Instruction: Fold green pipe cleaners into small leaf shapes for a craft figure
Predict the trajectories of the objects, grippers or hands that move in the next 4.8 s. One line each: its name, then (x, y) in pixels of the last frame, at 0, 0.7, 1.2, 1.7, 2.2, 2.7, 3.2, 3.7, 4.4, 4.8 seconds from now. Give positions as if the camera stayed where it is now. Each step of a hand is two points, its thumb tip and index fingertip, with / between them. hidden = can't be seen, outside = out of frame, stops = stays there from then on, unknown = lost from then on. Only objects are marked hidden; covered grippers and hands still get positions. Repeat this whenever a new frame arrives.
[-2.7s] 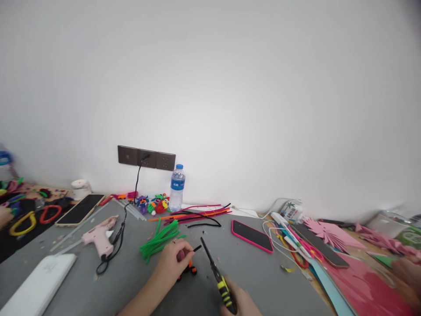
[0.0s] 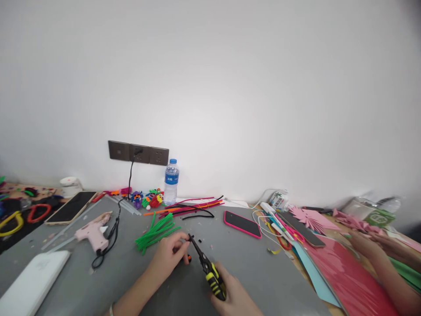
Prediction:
yellow and black shears: (209, 269) (209, 268) (227, 263) (248, 252) stops
green pipe cleaner: hidden hidden hidden hidden hidden hidden hidden hidden (161, 225) (157, 216)
left hand: (189, 241)/(190, 244) (191, 243)/(191, 247) (185, 236)/(185, 238) (186, 238)/(185, 244) (189, 245)/(191, 247) (165, 219)/(167, 221) (165, 219)/(168, 223) (165, 222)/(168, 223) (161, 233)/(162, 234) (163, 207)/(168, 210)
right hand: (216, 296)/(206, 276) (216, 294)/(207, 278) (229, 286)/(223, 265) (252, 262)/(248, 249) (197, 249)/(193, 249) (204, 212)/(204, 215) (202, 217)/(199, 219) (214, 231)/(211, 233) (217, 232)/(215, 234) (211, 231)/(205, 232)

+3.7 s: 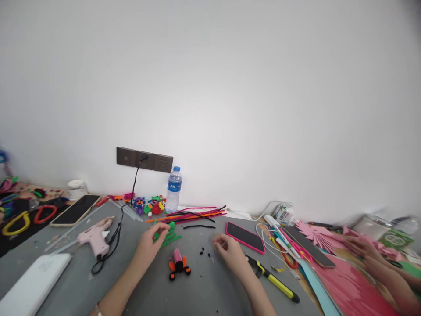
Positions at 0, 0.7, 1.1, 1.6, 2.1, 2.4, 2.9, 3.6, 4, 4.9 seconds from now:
green pipe cleaner: hidden (162, 232) (159, 222) (184, 211) (193, 219) (193, 219) (189, 219) (189, 224) (189, 227) (191, 221)
left hand: (167, 229)/(169, 230) (162, 240)/(163, 241) (165, 213)/(171, 217) (178, 206)/(182, 206) (184, 225)/(182, 224) (184, 222)/(181, 223) (180, 215)/(177, 220) (185, 221)/(179, 227) (190, 231)/(189, 237) (183, 226)/(183, 228)
right hand: (216, 241)/(213, 244) (219, 242)/(216, 245) (212, 241)/(206, 242) (181, 213)/(182, 220) (187, 216)/(188, 224) (189, 216)/(188, 224) (187, 216)/(187, 223) (191, 217)/(190, 221) (186, 229)/(184, 228) (190, 217)/(191, 223)

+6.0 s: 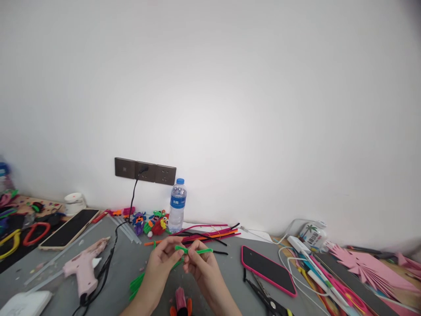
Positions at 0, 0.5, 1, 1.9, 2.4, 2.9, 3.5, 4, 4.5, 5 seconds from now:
green pipe cleaner: (189, 251) (184, 250) (179, 246) (184, 250) (190, 260) (191, 253) (183, 247) (192, 258) (190, 253) (186, 250)
left hand: (182, 249)/(180, 241) (182, 246)/(178, 251) (177, 243)/(172, 246) (184, 251)/(177, 252) (193, 266)/(182, 261) (190, 253)/(188, 261) (183, 243)/(178, 256) (195, 265)/(185, 278) (191, 258)/(188, 253) (184, 250)/(182, 247)
right hand: (190, 248)/(192, 256) (185, 250)/(186, 257) (183, 252)/(183, 255) (190, 249)/(190, 252) (191, 261)/(188, 258) (195, 249)/(196, 249) (189, 256)/(190, 257) (192, 252)/(192, 254) (196, 246)/(198, 247) (190, 249)/(194, 242)

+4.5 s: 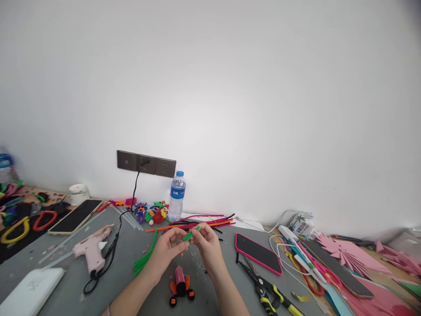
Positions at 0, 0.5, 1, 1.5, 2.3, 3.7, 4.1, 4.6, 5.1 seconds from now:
green pipe cleaner: (189, 236) (185, 234) (181, 232) (182, 233) (178, 230) (181, 238) (183, 239) (180, 234) (181, 232)
left hand: (189, 240)/(187, 237) (183, 234)/(182, 232) (180, 231)/(180, 230) (179, 229)/(178, 229) (180, 230)/(179, 234) (187, 242)/(182, 246) (188, 244)/(183, 247) (185, 237)/(182, 239) (185, 237)/(183, 236)
right hand: (194, 230)/(196, 232) (189, 233)/(192, 228) (185, 235)/(187, 236) (185, 237)/(185, 238) (182, 241)/(183, 236) (186, 246)/(190, 246) (187, 248)/(191, 247) (189, 236)/(190, 240) (187, 237)/(187, 241)

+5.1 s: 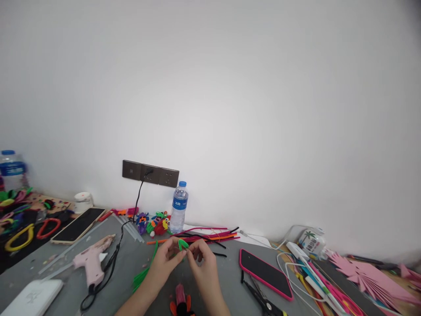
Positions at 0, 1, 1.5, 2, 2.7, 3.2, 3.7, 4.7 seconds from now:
green pipe cleaner: (183, 245) (179, 244) (180, 250) (177, 248) (179, 248) (182, 252) (179, 248) (187, 255)
left hand: (187, 251)/(185, 250) (186, 249)/(182, 250) (189, 255)/(184, 249) (187, 254)/(176, 250) (186, 254)/(179, 250) (187, 260)/(181, 250) (187, 252)/(186, 248) (189, 261)/(188, 263)

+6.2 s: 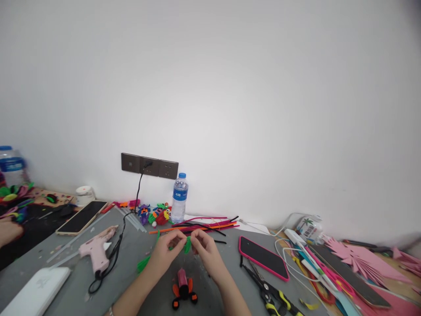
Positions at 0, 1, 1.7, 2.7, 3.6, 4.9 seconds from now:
green pipe cleaner: (187, 245) (188, 246) (188, 242) (188, 260) (186, 259) (190, 241)
left hand: (187, 239)/(187, 245) (184, 241)/(188, 242) (187, 241)/(187, 244) (192, 254)/(188, 263) (191, 251)/(187, 263) (191, 242)/(188, 255)
right hand: (191, 236)/(192, 243) (191, 234)/(192, 242) (190, 234)/(190, 242) (190, 251)/(191, 253) (190, 252)/(189, 251) (196, 236)/(194, 241)

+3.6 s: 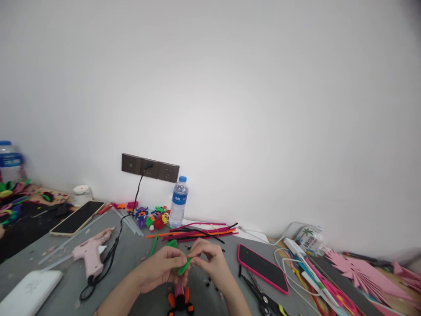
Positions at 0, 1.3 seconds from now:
green pipe cleaner: (184, 267) (189, 248)
left hand: (190, 259)/(185, 271) (190, 249)/(186, 263)
right hand: (188, 259)/(188, 259) (195, 243)/(193, 248)

